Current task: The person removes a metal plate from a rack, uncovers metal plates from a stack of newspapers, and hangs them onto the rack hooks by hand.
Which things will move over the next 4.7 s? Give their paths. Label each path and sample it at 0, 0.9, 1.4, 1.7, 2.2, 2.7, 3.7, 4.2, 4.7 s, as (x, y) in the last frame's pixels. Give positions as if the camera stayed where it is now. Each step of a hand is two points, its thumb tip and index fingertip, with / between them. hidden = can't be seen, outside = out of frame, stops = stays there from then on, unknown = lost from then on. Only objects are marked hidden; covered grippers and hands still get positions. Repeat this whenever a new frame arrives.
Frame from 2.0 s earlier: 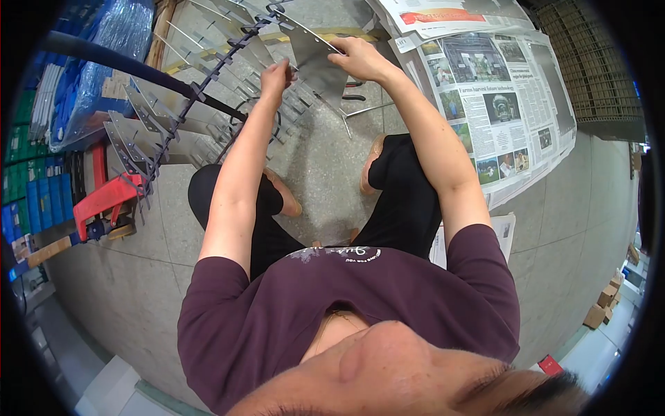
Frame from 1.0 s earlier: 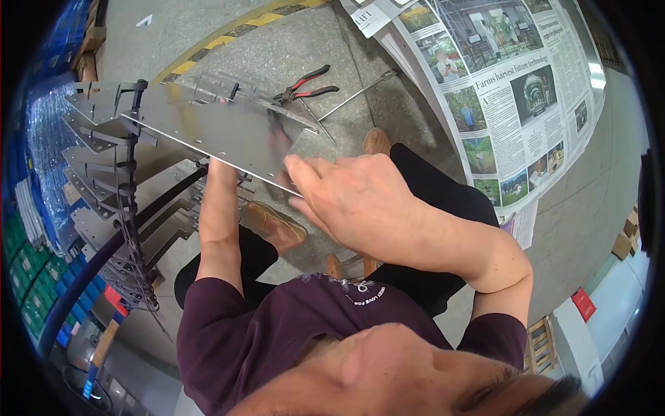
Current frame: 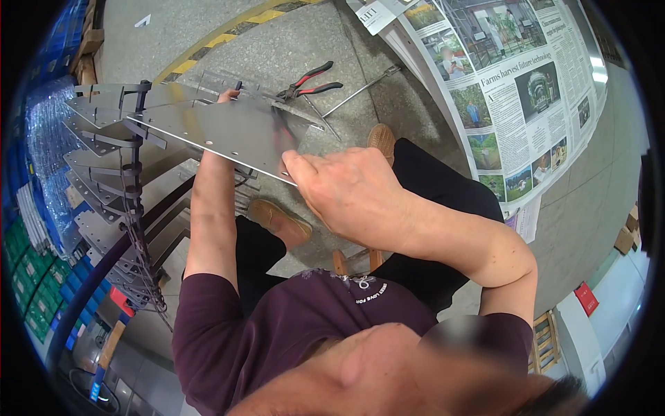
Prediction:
left hand: (228, 95)/(240, 95) (227, 100)/(242, 98) (280, 225)/(280, 195) (260, 232)/(250, 200) (251, 235)/(239, 206) (259, 227)/(249, 197) (263, 227)/(253, 196) (276, 233)/(273, 200) (270, 227)/(268, 193)
right hand: (312, 184)/(309, 171) (303, 193)/(307, 165) (302, 126)/(309, 110) (325, 72)/(331, 67) (330, 76)/(336, 67) (343, 75)/(344, 65) (334, 102)/(332, 94) outside outside

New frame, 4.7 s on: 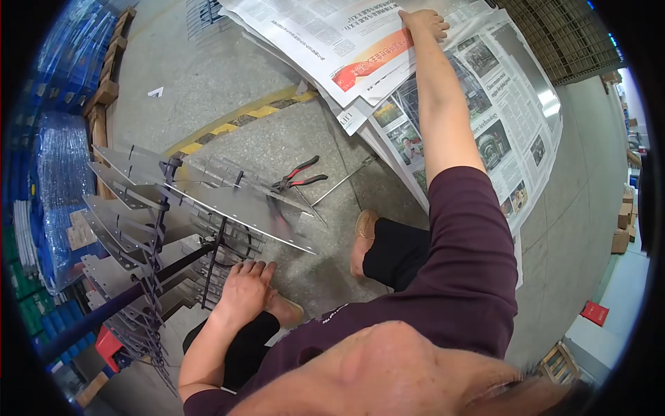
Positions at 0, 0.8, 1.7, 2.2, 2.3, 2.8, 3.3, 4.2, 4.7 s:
perforated metal plate: (416, 4) outside hidden outside hidden outside (149, 415) (148, 389) (148, 384)
left hand: (272, 292)/(272, 264) (272, 286)/(274, 257) (269, 310)/(263, 286) (256, 264)/(253, 265) (263, 256)/(263, 257) (263, 229)/(264, 230) (257, 211)/(262, 208) (264, 210)/(265, 206) (263, 213)/(265, 207)
right hand: (403, 15)/(438, 17) (413, 33)/(454, 34) unknown

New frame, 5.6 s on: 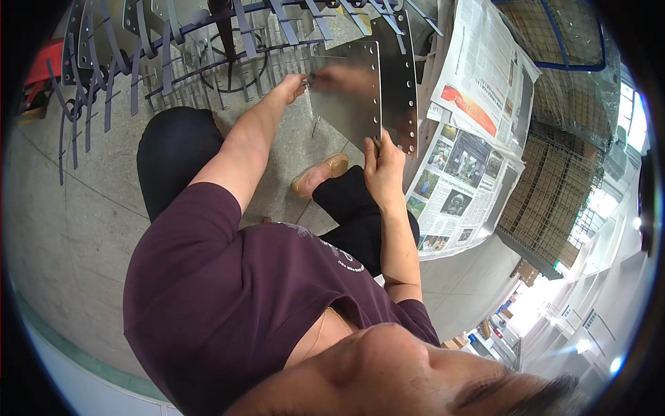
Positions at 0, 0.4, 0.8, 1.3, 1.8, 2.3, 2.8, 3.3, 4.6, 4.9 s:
perforated metal plate: (347, 96) (346, 96) (347, 96) (348, 95) (349, 92) (363, 88) (374, 96) (370, 90) (388, 89) (389, 91)
left hand: (305, 74)/(307, 78) (305, 76)/(307, 78) (304, 77)/(307, 79) (304, 78)/(308, 79) (304, 79)/(308, 79) (304, 75)/(311, 77) (310, 72)/(317, 74) (304, 72)/(309, 75) (393, 35)/(374, 56) (386, 40)/(371, 56)
right hand: (370, 139)/(371, 130) (369, 140)/(370, 131) (370, 139)/(371, 130) (369, 143)/(372, 127) (369, 141)/(372, 127) (367, 149)/(372, 126) (367, 152)/(377, 130) (371, 148)/(376, 126) (382, 137)/(384, 123) (384, 137)/(385, 124)

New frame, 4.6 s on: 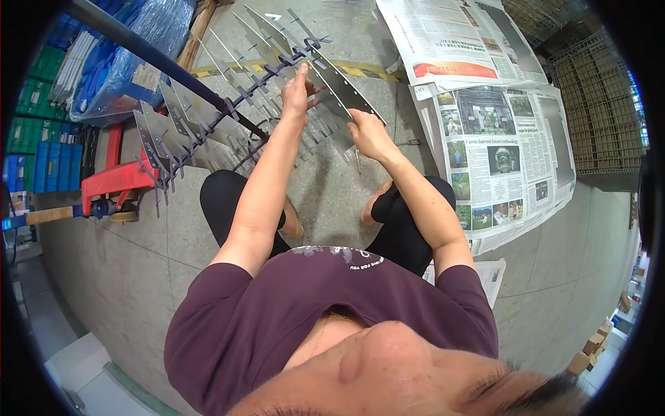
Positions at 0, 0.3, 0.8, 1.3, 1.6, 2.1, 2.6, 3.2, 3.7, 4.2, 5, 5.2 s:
perforated metal plate: (329, 94) (329, 94) (329, 92) (323, 91) (323, 90) (322, 90) (322, 94) (320, 94) (320, 100) (322, 105) stops
left hand: (303, 65)/(311, 83) (305, 70)/(312, 84) (308, 76)/(309, 88) (311, 80)/(310, 88) (311, 80)/(310, 88) (311, 80)/(310, 88) (311, 79)/(310, 87) (313, 78)/(313, 84) (302, 105)/(306, 117) (308, 100)/(315, 111) (311, 98)/(320, 108) (312, 99)/(321, 109)
right hand: (349, 125)/(347, 116) (349, 123)/(347, 116) (345, 118)/(344, 112) stops

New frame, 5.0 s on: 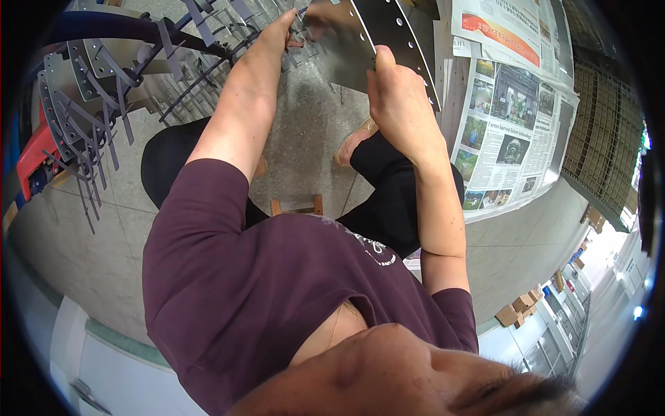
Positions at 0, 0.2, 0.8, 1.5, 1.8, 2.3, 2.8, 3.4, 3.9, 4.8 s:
perforated metal plate: (342, 45) (340, 45) (341, 45) (343, 47) (338, 46) (324, 43) (327, 44) (329, 41) (332, 40) (336, 39)
left hand: (301, 7)/(310, 20) (302, 7)/(310, 21) (300, 8)/(306, 23) (300, 9)/(309, 25) (299, 12)/(305, 27) (301, 9)/(291, 22) (300, 11)/(303, 20) (301, 11)/(306, 21) (300, 9)/(295, 24) (300, 12)/(305, 26)

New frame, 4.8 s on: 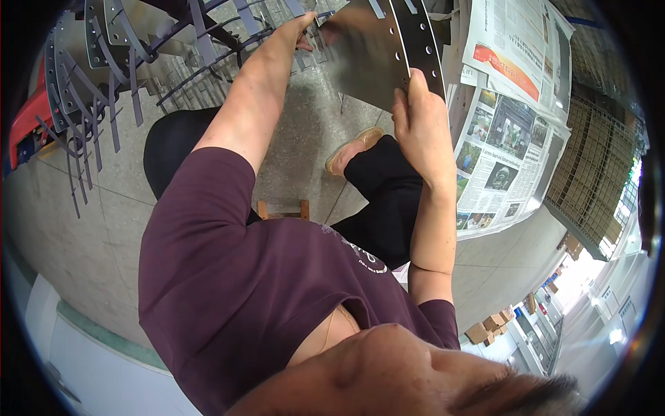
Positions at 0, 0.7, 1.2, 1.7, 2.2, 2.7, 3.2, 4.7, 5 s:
perforated metal plate: (367, 54) (366, 53) (366, 55) (365, 55) (372, 55) (344, 48) (349, 47) (363, 42) (363, 42)
left hand: (318, 16)/(319, 31) (320, 12)/(326, 32) (321, 12)/(322, 40) (317, 14)/(326, 34) (325, 17)/(322, 37) (306, 11)/(299, 30) (300, 16)/(296, 28) (331, 170)/(329, 149) (308, 157)/(305, 137)
right hand: (396, 98)/(404, 84) (398, 97)/(404, 83) (400, 94)/(406, 82) (398, 95)/(405, 85) (405, 107)/(418, 75) (410, 151)/(424, 128) (410, 152)/(420, 140) (524, 172)/(521, 164) (529, 186)/(529, 183)

